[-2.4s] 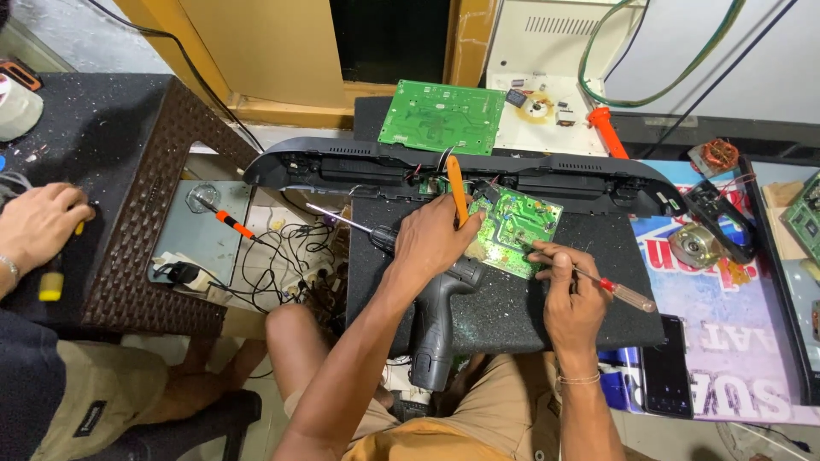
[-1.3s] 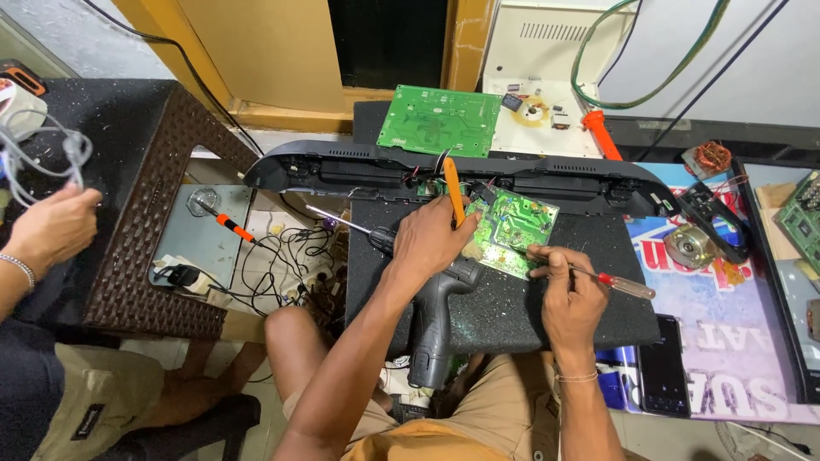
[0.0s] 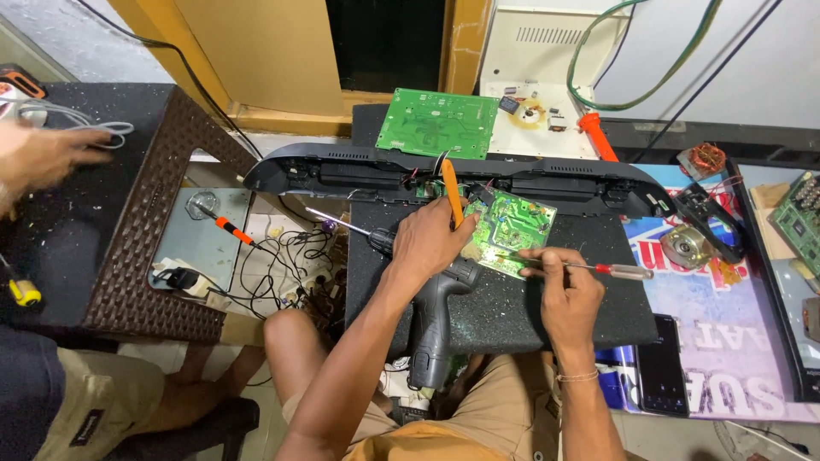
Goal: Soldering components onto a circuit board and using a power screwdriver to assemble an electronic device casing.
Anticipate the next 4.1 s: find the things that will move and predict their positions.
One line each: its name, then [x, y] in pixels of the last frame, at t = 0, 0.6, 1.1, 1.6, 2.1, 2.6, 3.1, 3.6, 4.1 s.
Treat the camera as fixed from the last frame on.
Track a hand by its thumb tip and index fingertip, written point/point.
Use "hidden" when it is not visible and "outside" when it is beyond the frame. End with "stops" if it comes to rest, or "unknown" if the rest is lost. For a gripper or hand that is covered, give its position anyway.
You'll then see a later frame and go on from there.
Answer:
red and clear handled screwdriver: [583, 266] [585, 272] [589, 269] [605, 260] [579, 245] [563, 255] stops
orange-handled paintbrush: [456, 205] [456, 205] [456, 205] [454, 204] [423, 208] [416, 223] stops
large orange soldering iron: [593, 129] [593, 129] [593, 129] [593, 129] [593, 129] [593, 129] [593, 129] [595, 128] [656, 102]
left hand: [473, 218]/[463, 204] [474, 218]/[462, 205] [475, 217]/[463, 204] [474, 217]/[464, 206] [445, 201]/[454, 208] [434, 217]/[433, 223] stops
right hand: [547, 250]/[533, 254] [552, 250]/[536, 252] [556, 247]/[536, 252] [575, 249]/[555, 253] [565, 262]/[581, 238] [603, 245]/[594, 237] [629, 130]/[626, 126] [602, 139]/[617, 146] [663, 122]/[681, 118]

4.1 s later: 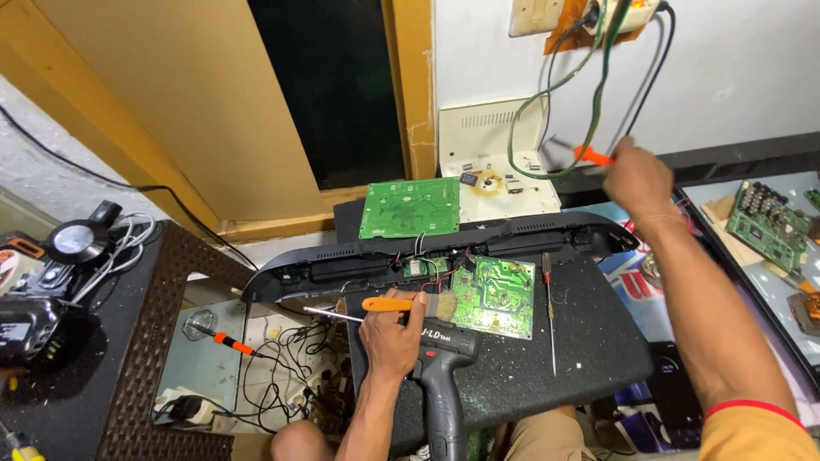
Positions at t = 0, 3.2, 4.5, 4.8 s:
large orange soldering iron: [591, 155] [762, 322] [550, 311] [547, 313]
right hand: [602, 169]/[616, 162] [817, 350]/[774, 362] [580, 300]/[572, 312] [573, 306]/[566, 314]

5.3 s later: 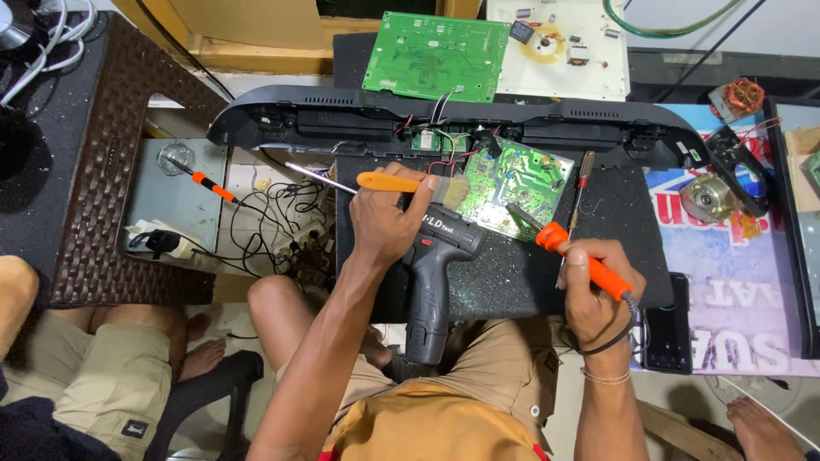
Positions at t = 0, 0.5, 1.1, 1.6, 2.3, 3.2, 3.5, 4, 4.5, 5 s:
large orange soldering iron: [562, 245] [566, 243] [573, 244] stops
right hand: [580, 247]/[567, 250] [588, 246]/[569, 250] [600, 246]/[578, 248] [599, 247]/[580, 249] [602, 245]/[581, 247] [613, 249]/[591, 250] [594, 253]/[576, 255] [601, 253]/[582, 252] stops

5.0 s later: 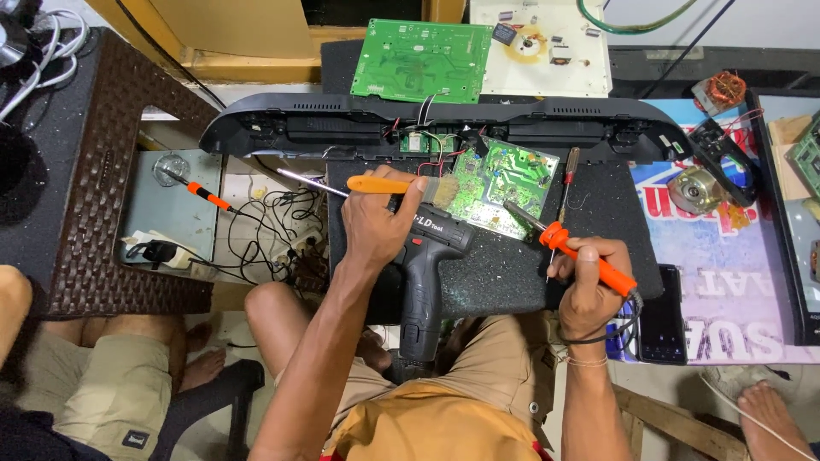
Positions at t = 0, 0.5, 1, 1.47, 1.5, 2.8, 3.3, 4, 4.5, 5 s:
large orange soldering iron: [564, 242] [562, 238] [561, 240] [571, 244] [571, 244] [570, 244] [569, 244] [580, 250] stops
right hand: [589, 246]/[569, 247] [588, 242]/[569, 240] [588, 242]/[569, 240] [601, 246]/[581, 245] [600, 246]/[580, 245] [596, 246]/[578, 245] [597, 246]/[577, 245] [614, 249]/[590, 248] stops

